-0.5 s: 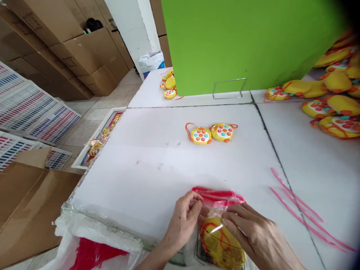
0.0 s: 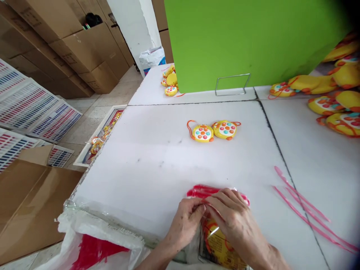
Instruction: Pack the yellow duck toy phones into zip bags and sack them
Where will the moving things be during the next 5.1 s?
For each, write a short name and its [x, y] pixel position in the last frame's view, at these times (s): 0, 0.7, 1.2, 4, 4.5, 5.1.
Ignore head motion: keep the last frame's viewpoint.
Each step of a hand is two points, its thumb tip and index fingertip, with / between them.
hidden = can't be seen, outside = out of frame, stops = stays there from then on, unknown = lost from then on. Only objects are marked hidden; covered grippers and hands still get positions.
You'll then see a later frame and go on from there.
yellow duck toy phone: [202, 133] [202, 133] [202, 133] [198, 135] [215, 174] [227, 175]
pink peel-off strip: [217, 201] [271, 216] [326, 231] stops
left hand: [208, 207]/[214, 216] [205, 203]/[208, 210] [209, 208]/[211, 214] [214, 202]/[214, 194] [208, 183]/[217, 170] [218, 209]/[223, 202]

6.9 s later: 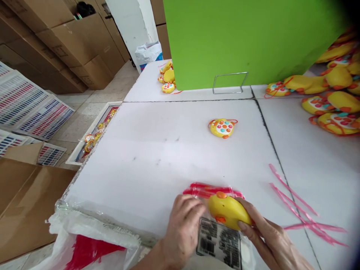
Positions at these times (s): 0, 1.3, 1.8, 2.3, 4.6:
yellow duck toy phone: [229, 211] [213, 237] [223, 232] [223, 235] hidden
yellow duck toy phone: [222, 127] [222, 127] [222, 127] [222, 127] [213, 164]
clear bag with red strip: [218, 234] [216, 225] [222, 222] [224, 229] hidden
left hand: [200, 212]/[210, 209] [204, 204]/[208, 214] [200, 196]/[201, 203] [203, 200]/[203, 204] unknown
right hand: [243, 232]/[236, 205] [210, 200]/[205, 209] unknown

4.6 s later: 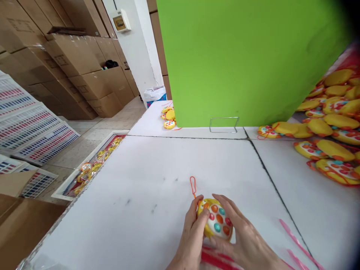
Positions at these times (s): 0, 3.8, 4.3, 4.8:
yellow duck toy phone: [215, 220] hidden hidden outside
clear bag with red strip: [217, 264] hidden hidden outside

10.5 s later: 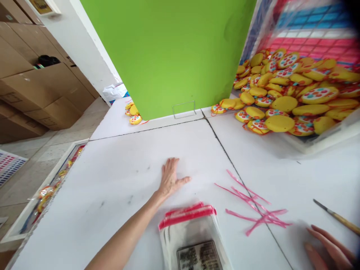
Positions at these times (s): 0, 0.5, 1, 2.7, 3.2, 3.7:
left hand: [189, 178]/[180, 160] [184, 179]/[186, 176] [177, 180]/[182, 183] unknown

